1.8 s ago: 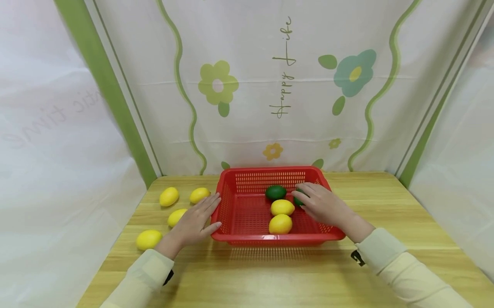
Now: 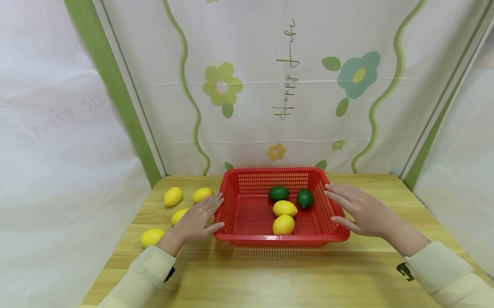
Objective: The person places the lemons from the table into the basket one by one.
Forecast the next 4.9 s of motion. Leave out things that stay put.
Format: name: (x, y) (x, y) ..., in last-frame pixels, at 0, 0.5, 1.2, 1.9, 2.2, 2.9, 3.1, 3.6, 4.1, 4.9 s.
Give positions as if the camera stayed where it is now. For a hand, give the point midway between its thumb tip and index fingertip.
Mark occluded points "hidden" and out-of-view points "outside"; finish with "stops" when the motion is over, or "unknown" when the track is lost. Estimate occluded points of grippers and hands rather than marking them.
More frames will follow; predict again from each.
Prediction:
left hand: (223, 213) (220, 215) (210, 219) (195, 225) (189, 228) (175, 236) (171, 238) (162, 241) stops
right hand: (329, 208) (334, 218) (335, 222) stops

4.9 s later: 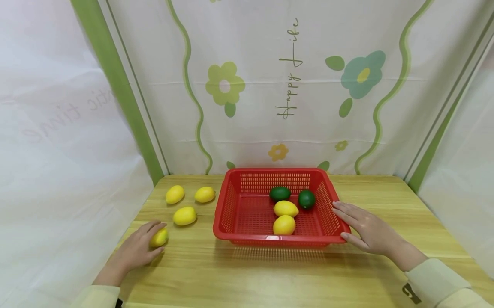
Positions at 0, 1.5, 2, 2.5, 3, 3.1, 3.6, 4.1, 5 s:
yellow lemon: (157, 237) (158, 236) (158, 236) (158, 234) (159, 230) (159, 229) (159, 224) (163, 219) (174, 212)
left hand: (162, 239) (160, 237) (160, 238) (159, 236) (158, 231) (158, 231) (159, 227) (162, 221) (174, 214)

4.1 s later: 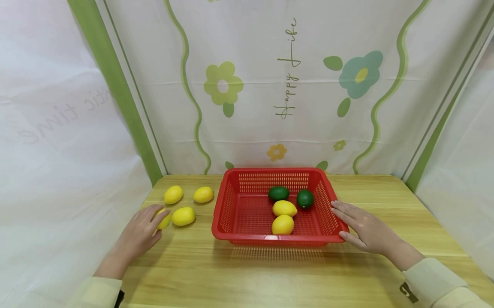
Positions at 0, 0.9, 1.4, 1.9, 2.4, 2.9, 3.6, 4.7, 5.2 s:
yellow lemon: (161, 219) (173, 213) (181, 208) (190, 201) (198, 198) (207, 194) (224, 191) (243, 191) (250, 191)
left hand: (161, 222) (173, 214) (180, 210) (189, 202) (198, 199) (208, 195) (227, 193) (246, 194) (254, 195)

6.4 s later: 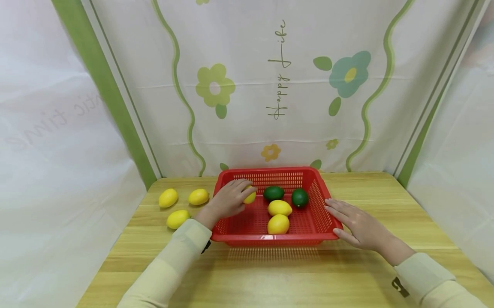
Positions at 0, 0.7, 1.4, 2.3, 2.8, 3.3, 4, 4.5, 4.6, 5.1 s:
yellow lemon: (249, 194) (263, 199) stops
left hand: (252, 199) (250, 196) (247, 195) (223, 187) (206, 192) (188, 203) (185, 214) (186, 218) stops

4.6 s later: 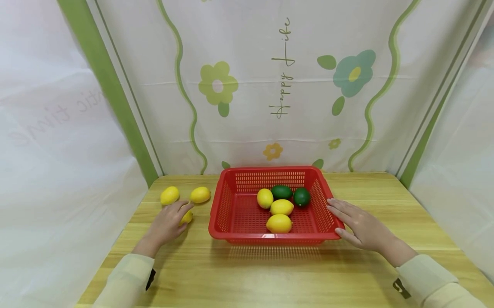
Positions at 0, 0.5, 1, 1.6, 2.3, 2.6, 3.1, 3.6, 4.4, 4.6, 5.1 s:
yellow lemon: (184, 217) (184, 217) (185, 217) (185, 217) (185, 217) (185, 217) (185, 215) (183, 210) (181, 203) (181, 202) (182, 199)
left hand: (188, 216) (187, 217) (187, 217) (187, 218) (187, 218) (187, 219) (187, 215) (184, 211) (181, 204) (182, 203) (184, 200)

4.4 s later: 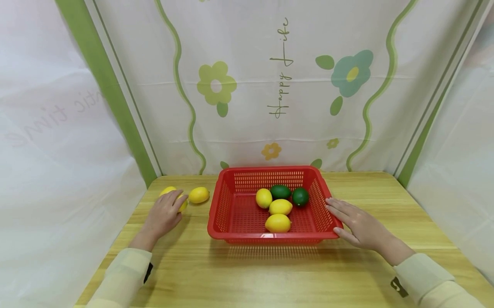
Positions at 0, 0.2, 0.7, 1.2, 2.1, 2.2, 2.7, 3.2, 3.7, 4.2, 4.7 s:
yellow lemon: (180, 204) (180, 203) (181, 199) (187, 195) (206, 188) (208, 187) (222, 184) (233, 185) (241, 187) (248, 189) (250, 191)
left hand: (180, 204) (180, 203) (183, 200) (188, 197) (209, 188) (212, 187) (225, 186) (237, 186) (245, 189) (252, 191) (254, 194)

